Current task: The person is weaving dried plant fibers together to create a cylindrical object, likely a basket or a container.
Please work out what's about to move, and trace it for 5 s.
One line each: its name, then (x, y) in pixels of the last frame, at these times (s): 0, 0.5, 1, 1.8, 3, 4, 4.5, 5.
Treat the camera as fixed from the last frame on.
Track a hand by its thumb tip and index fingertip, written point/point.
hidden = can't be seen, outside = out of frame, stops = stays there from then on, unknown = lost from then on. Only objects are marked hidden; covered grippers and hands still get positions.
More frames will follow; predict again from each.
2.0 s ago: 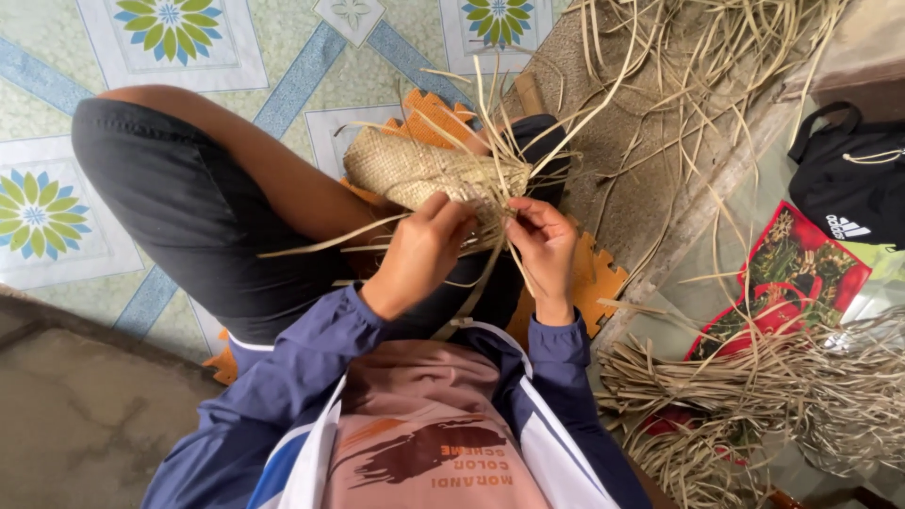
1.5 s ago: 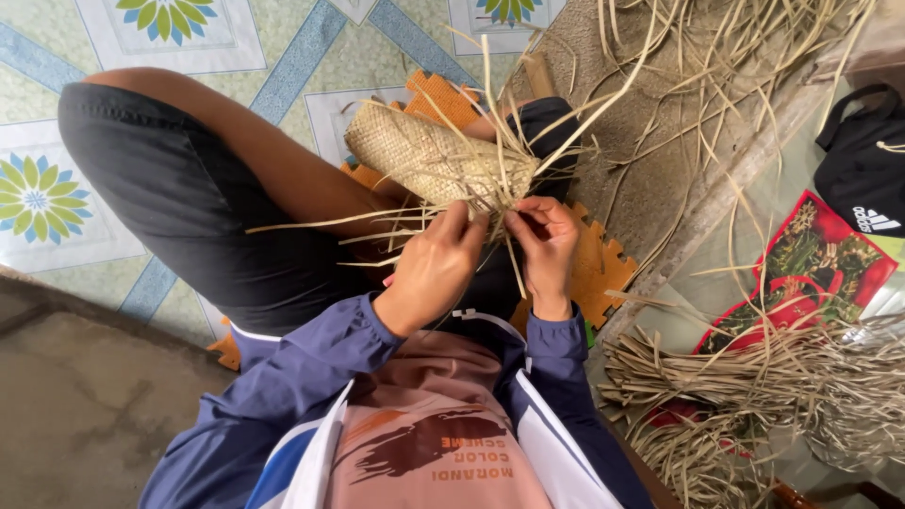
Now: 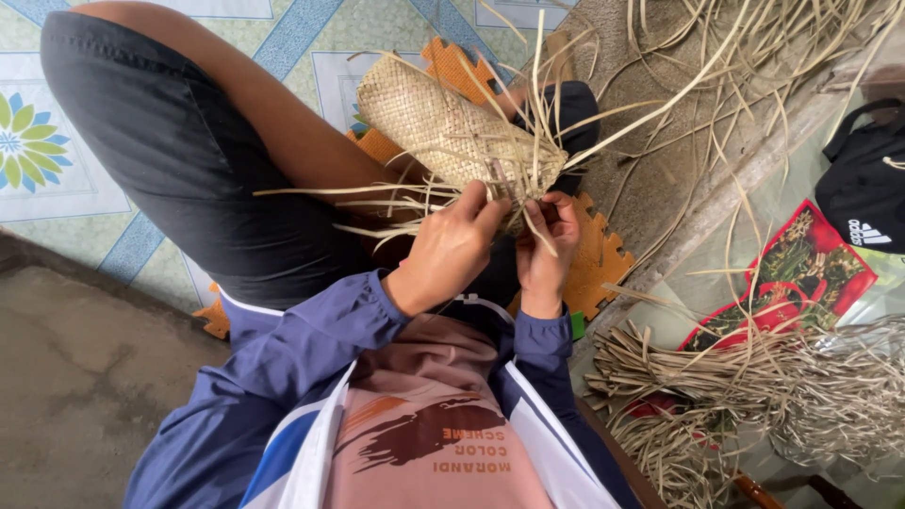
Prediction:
woven straw cylinder basket: (455, 134) (455, 130) (455, 169) (441, 173) (450, 165) (446, 162) stops
small pink stick tool: hidden hidden hidden (381, 207) (384, 223) (380, 221) (381, 220) (380, 228)
left hand: (488, 217)/(501, 204) (496, 202)/(498, 201) (495, 233)/(494, 230) (475, 252)/(467, 244) (465, 253)/(463, 252) (480, 258)/(480, 259) (485, 255)/(472, 259) (477, 256)/(473, 257)
right hand: (526, 201)/(541, 198) (518, 198)/(531, 196) (535, 246)/(548, 240) (517, 265)/(523, 281) (498, 270)/(504, 280) (499, 262)/(501, 273) (490, 255)/(488, 253) (486, 260)/(486, 260)

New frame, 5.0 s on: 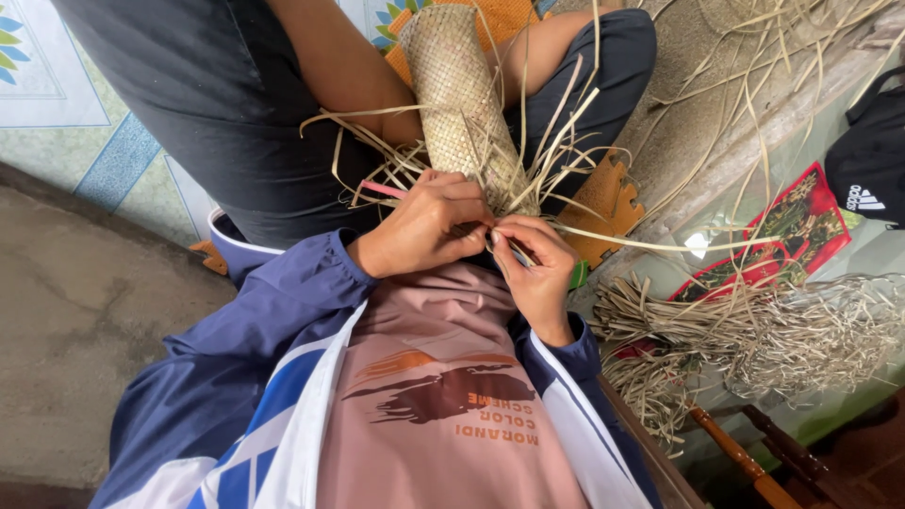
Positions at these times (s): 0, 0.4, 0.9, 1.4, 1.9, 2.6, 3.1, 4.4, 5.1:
woven straw cylinder basket: (461, 113) (463, 117) (463, 118) (461, 115) (463, 113) (465, 115) (464, 115) (454, 85) (454, 67)
small pink stick tool: (383, 189) (374, 180) (370, 184) (366, 184) (365, 188) (363, 193) (356, 192) hidden hidden
left hand: (490, 229)/(484, 229) (466, 218)/(464, 207) (464, 210)/(458, 217) (449, 204)/(458, 221) (444, 204)/(463, 220) (440, 206)/(463, 218) (445, 208)/(455, 220) (435, 168)/(437, 145) (484, 158)/(431, 102)
right hand: (495, 232)/(496, 232) (498, 232)/(502, 232) (495, 228)/(493, 230) (489, 229)/(488, 232) (488, 230)/(487, 234) (494, 237)/(491, 238) (488, 231)/(486, 235) (489, 188)/(489, 185) (498, 166)/(500, 165)

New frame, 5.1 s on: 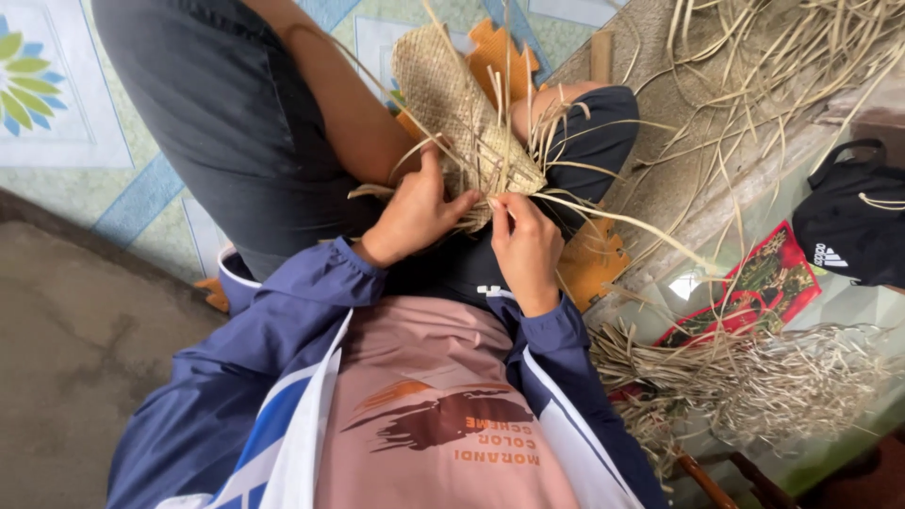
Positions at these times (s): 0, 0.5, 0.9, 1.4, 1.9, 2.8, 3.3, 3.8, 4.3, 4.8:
woven straw cylinder basket: (458, 120) (514, 182) (585, 164) (599, 229) (545, 193) (522, 231) (509, 176) (542, 180) (596, 108) (596, 103)
small pink stick tool: hidden hidden (456, 352) (509, 340) hidden hidden (476, 200) hidden hidden hidden
left hand: (483, 197)/(437, 149) (546, 251)/(547, 243) (493, 257)/(506, 290) (598, 266)/(595, 244) (597, 239)/(615, 230) (578, 173)/(576, 162) (565, 219)/(599, 193) (598, 248)/(620, 210) (608, 230)/(638, 232) (606, 225)/(636, 228)
right hand: (495, 205)/(497, 205) (594, 220)/(605, 218) (699, 178)/(704, 180) (708, 204)/(728, 200) (637, 170)/(647, 165) (661, 159)/(670, 165) (601, 155)/(619, 130) (641, 197)/(647, 196) (628, 208)/(627, 214) (625, 202)/(621, 204)

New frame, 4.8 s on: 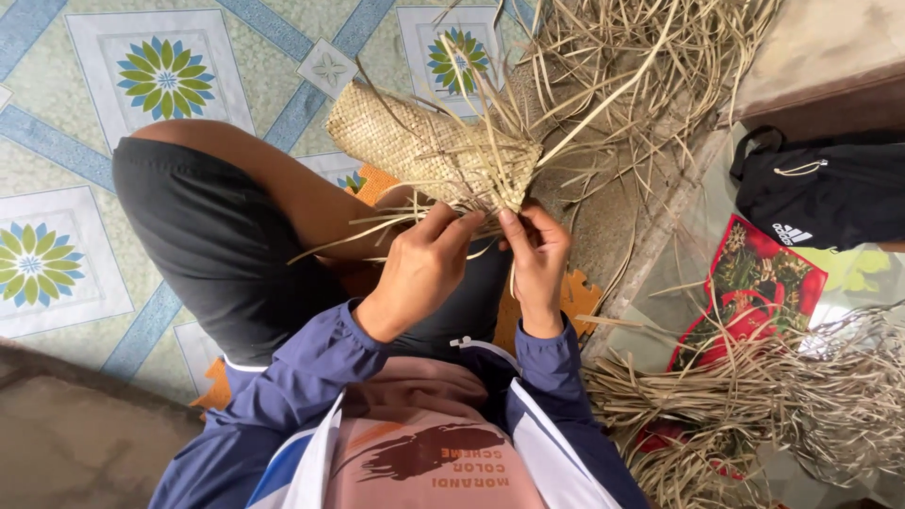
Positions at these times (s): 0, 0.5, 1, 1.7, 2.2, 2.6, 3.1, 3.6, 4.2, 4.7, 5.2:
woven straw cylinder basket: (433, 151) (435, 148) (442, 147) (432, 175) (435, 211) (429, 209) (457, 216) (460, 203) (472, 213) (447, 227) (441, 221)
small pink stick tool: hidden hidden hidden (373, 242) (386, 276) (387, 276) hidden hidden hidden hidden hidden
left hand: (466, 223)/(485, 217) (466, 220)/(482, 216) (480, 217)/(489, 217) (467, 234)/(463, 237) (480, 262)/(467, 263) (477, 260)/(467, 257) (476, 295)/(484, 269) (518, 258)/(523, 252) (517, 261)/(521, 259) (447, 267)/(437, 259) (471, 284)/(473, 285)
right hand: (500, 211)/(500, 213) (497, 214)/(497, 216) (491, 220)/(493, 236) (507, 263)/(510, 250) (514, 277)/(509, 293) (614, 282)/(611, 286) (636, 247)/(642, 253) (532, 255)/(534, 251) (517, 257)/(515, 261) (536, 258)/(533, 255) (518, 273)/(520, 273)

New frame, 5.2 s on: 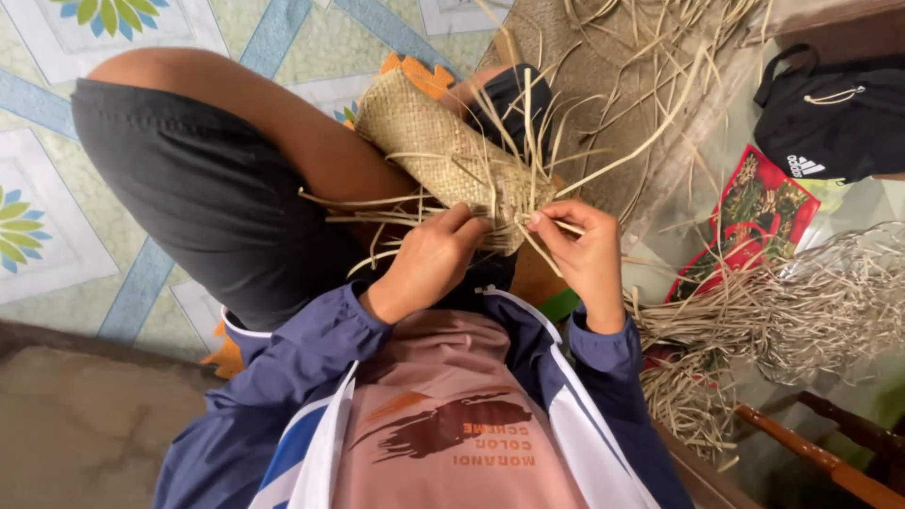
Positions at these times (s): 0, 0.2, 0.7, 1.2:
left hand: (484, 233)/(485, 234) (468, 225)/(485, 224) (458, 229)/(488, 225) (451, 236)/(491, 232)
right hand: (535, 218)/(537, 218) (531, 226)/(537, 228) (525, 230)/(530, 228) (521, 234)/(529, 234)

